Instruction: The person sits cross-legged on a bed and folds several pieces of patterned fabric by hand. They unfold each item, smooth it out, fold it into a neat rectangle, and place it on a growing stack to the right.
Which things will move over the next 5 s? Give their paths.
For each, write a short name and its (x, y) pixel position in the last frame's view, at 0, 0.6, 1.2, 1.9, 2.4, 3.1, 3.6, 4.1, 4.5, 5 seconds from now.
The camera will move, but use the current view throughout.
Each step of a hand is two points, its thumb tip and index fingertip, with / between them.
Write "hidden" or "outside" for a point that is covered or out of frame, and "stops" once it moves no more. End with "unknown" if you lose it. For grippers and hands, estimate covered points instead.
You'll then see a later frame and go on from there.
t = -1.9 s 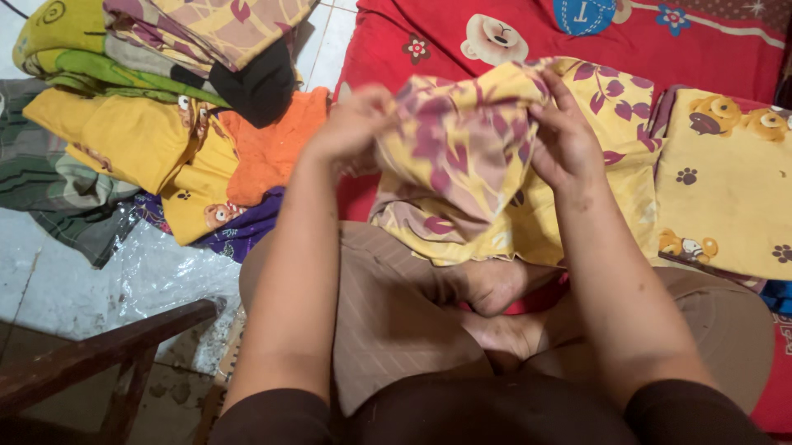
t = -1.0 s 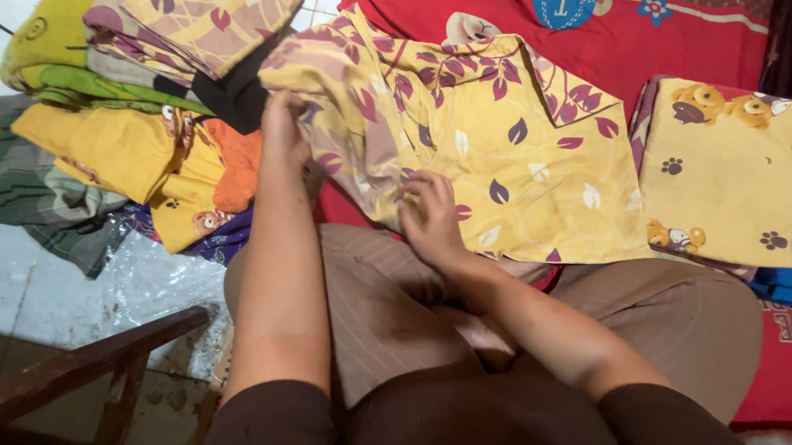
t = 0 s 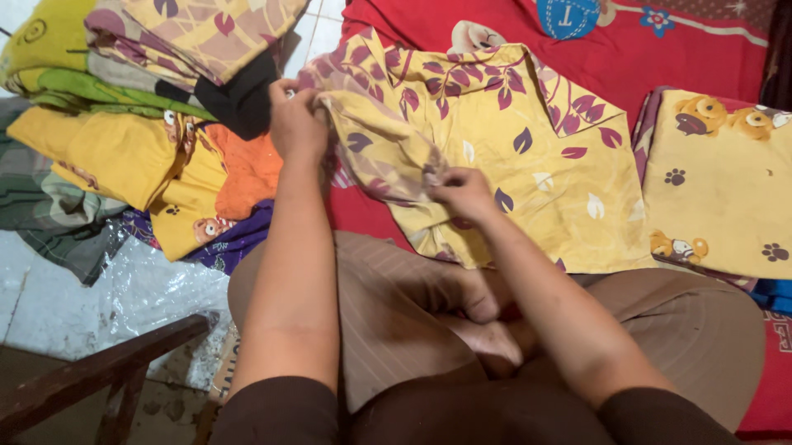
yellow pillowcase with purple leaves: (489, 155) (685, 126) (776, 106) (742, 154) (750, 101) (761, 137) (733, 176) (655, 193) (598, 13) (596, 217)
left hand: (321, 107)/(320, 97) (397, 120)/(399, 77) outside (441, 7)/outside unknown
right hand: (435, 192)/(442, 187) outside outside outside outside outside outside outside outside outside

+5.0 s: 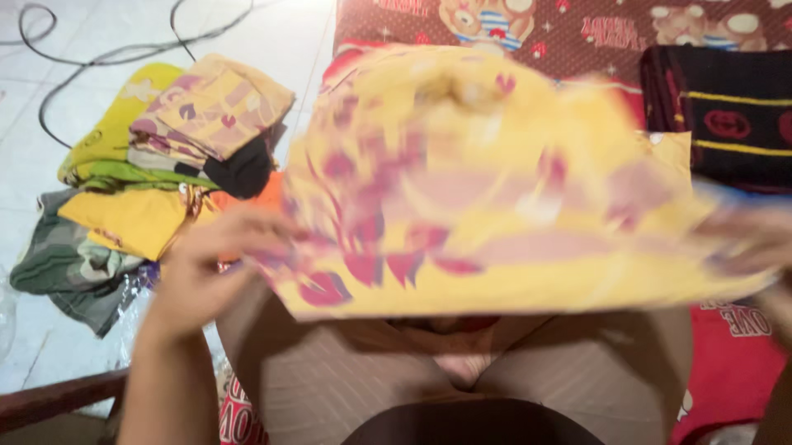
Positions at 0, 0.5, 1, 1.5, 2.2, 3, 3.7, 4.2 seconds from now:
yellow pillowcase with purple leaves: (483, 192) (428, 220) (436, 165) (430, 163) (432, 173) (482, 152) (477, 175) (461, 177)
left hand: (263, 257)/(281, 248) (294, 298)/(306, 295) (332, 102)/(323, 115) (355, 155)/(323, 139) (349, 214)/(344, 212) (520, 209)/(517, 165) (448, 212)/(419, 181) (419, 206)/(398, 177)
right hand: (697, 276)/(690, 260) (657, 307)/(638, 287) (520, 117)/(532, 93) (481, 137)/(500, 103) (487, 250)/(473, 202) (535, 165)/(511, 172) (524, 209)/(523, 201) (498, 209)/(520, 189)

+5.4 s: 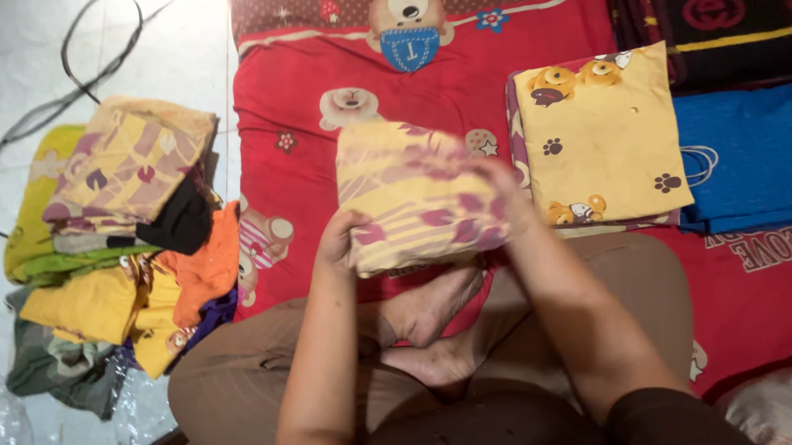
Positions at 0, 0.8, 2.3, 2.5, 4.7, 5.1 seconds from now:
yellow pillowcase with purple leaves: (421, 198) (599, 137) (542, 87) (556, 72) (613, 71) (570, 99)
folded fabric stack with yellow teddy-print top: (598, 138) (598, 138) hidden hidden hidden (500, 90)
left hand: (369, 215)/(389, 199) (560, 193)/(533, 156) (492, 120)/(495, 118) (514, 97)/(521, 99) (542, 54)/(535, 28) (531, 154)/(499, 133)
right hand: (472, 167)/(451, 164) (661, 147)/(681, 115) (608, 112)/(586, 109) (652, 109)/(610, 111) (689, 61)/(663, 57) (637, 137)/(640, 127)

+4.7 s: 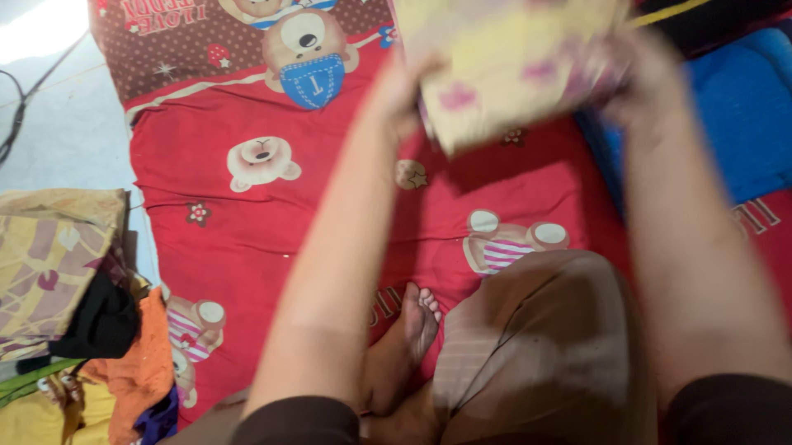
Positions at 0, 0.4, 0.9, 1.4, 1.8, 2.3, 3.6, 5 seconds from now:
yellow pillowcase with purple leaves: (520, 62) (488, 92) (471, 75) stops
yellow pillowcase with purple leaves: (52, 266) (52, 266) (52, 266) (52, 266) (52, 266) (52, 266) (229, 280) (281, 291)
left hand: (433, 62)/(422, 29) (460, 163)/(425, 142) (462, 98)/(433, 65) (471, 107)/(445, 66) (422, 226)/(408, 183) (140, 299)/(126, 296) (332, 289)/(330, 279) (269, 272)/(264, 254)
right hand: (599, 36)/(573, 33) (566, 126)/(570, 108) (528, 85)/(535, 36) (474, 111)/(476, 62) (496, 118)/(507, 76) (299, 277)/(280, 250) (363, 228)/(366, 214) (403, 191)/(390, 185)

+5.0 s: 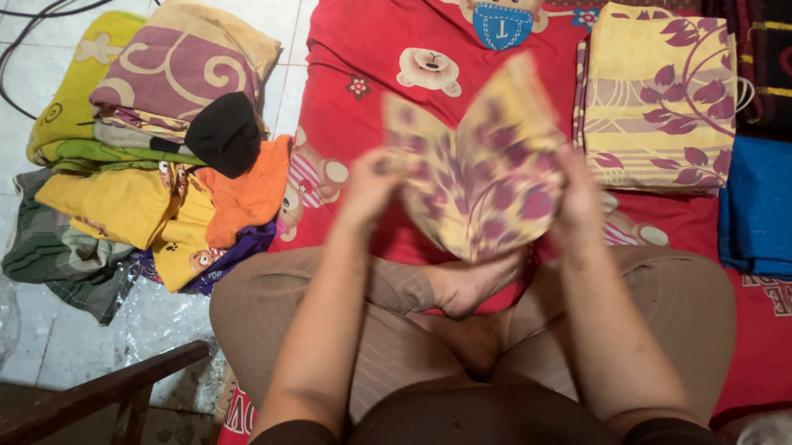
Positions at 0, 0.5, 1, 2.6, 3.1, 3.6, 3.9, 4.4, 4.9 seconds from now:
yellow pillowcase with purple leaves: (474, 173) (453, 177) (458, 178) (502, 79) (489, 119) (482, 143) (471, 157) (472, 160) (395, 158)
left hand: (412, 170)/(412, 154) (405, 233)/(411, 212) (446, 241)/(441, 220) outside unknown
right hand: (564, 156)/(550, 149) (520, 197)/(523, 170) (493, 206)/(491, 182) unknown

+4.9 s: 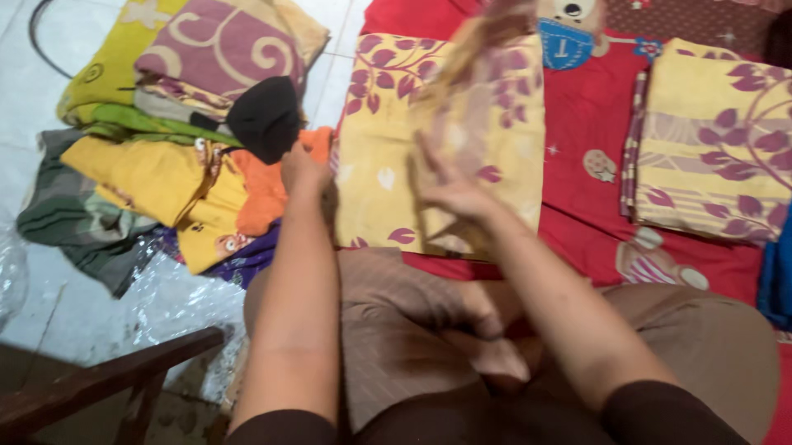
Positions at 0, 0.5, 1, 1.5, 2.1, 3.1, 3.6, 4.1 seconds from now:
yellow pillowcase with purple leaves: (443, 142) (426, 138) (419, 153) (430, 165) (452, 175) (454, 144) (450, 155) (448, 154)
left hand: (335, 156)/(316, 153) (344, 168)/(339, 165) (344, 180)/(334, 175) (360, 201)/(344, 164) (358, 170)/(372, 180) (378, 153)/(373, 155) (374, 178)/(370, 160) (371, 162)/(365, 130)
right hand: (424, 197)/(420, 132) (400, 210)/(391, 184) (487, 220)/(505, 205) (510, 228)/(514, 230) (601, 190)/(584, 193) (540, 177)/(533, 180) (529, 184)/(523, 184) (533, 174)/(534, 175)

